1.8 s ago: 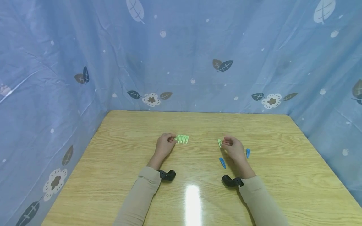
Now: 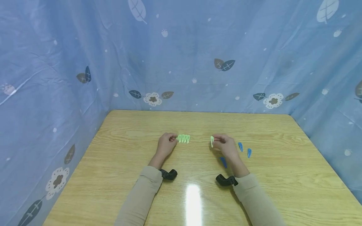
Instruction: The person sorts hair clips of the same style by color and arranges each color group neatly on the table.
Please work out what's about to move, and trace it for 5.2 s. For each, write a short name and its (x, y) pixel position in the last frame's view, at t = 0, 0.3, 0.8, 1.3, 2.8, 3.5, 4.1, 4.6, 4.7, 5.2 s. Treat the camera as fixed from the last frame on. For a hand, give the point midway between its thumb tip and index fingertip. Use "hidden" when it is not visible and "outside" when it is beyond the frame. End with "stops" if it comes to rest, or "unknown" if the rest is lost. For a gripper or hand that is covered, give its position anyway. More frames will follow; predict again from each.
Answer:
green hair clip: (212, 141) (204, 142) (192, 141) stops
left hand: (178, 139) (178, 139) (178, 139) (178, 139) (177, 138) (211, 150) (227, 160) stops
right hand: (214, 140) (206, 141) (194, 139) (193, 139) (195, 136) (222, 138) (240, 155) (238, 158) stops

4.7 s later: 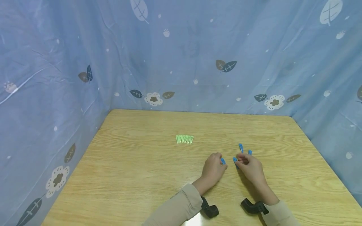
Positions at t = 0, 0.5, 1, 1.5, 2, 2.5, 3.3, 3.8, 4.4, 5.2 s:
blue hair clip: (223, 162) (223, 162) (223, 160) (222, 160) (206, 153) (180, 148) (178, 148) stops
blue hair clip: (236, 161) (236, 161) (237, 161) (236, 161) (236, 161) (237, 162) (237, 161) (236, 161) (221, 158) (188, 150)
left hand: (226, 162) (225, 162) (224, 161) (223, 160) (208, 153) (183, 148) (179, 147) stops
right hand: (239, 160) (239, 160) (239, 161) (238, 161) (238, 161) (238, 161) (238, 161) (239, 161) (222, 157) (189, 148)

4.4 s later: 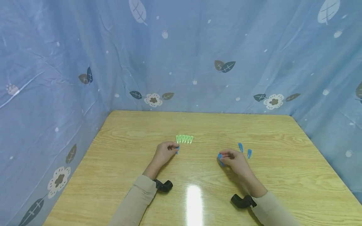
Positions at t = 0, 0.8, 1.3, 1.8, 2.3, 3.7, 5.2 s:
blue hair clip: (221, 158) (188, 150) (182, 149) stops
right hand: (222, 157) (189, 148) (183, 147) (182, 147) (184, 146) (253, 150) (255, 152)

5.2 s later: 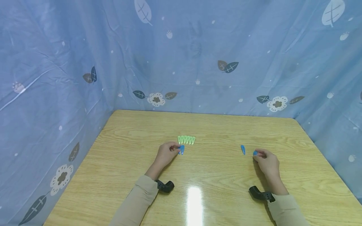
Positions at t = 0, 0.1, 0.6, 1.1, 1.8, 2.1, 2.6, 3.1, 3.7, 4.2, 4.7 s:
blue hair clip: (255, 154) (255, 153) (254, 150) (239, 151) (209, 150) (197, 150) (188, 150) stops
right hand: (257, 154) (258, 154) (256, 149) (241, 149) (211, 149) (198, 149) (189, 149) (187, 149) (188, 148) (197, 146) (222, 143)

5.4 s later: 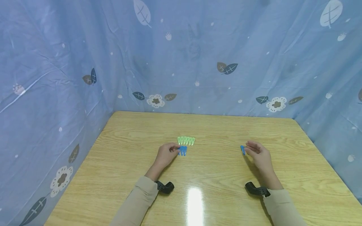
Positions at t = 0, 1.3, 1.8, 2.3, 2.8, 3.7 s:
blue hair clip: (243, 150) (244, 147) (238, 147) (213, 149) (194, 150) (188, 150)
right hand: (248, 145) (247, 146) (241, 145) (214, 148) (196, 149) (191, 150)

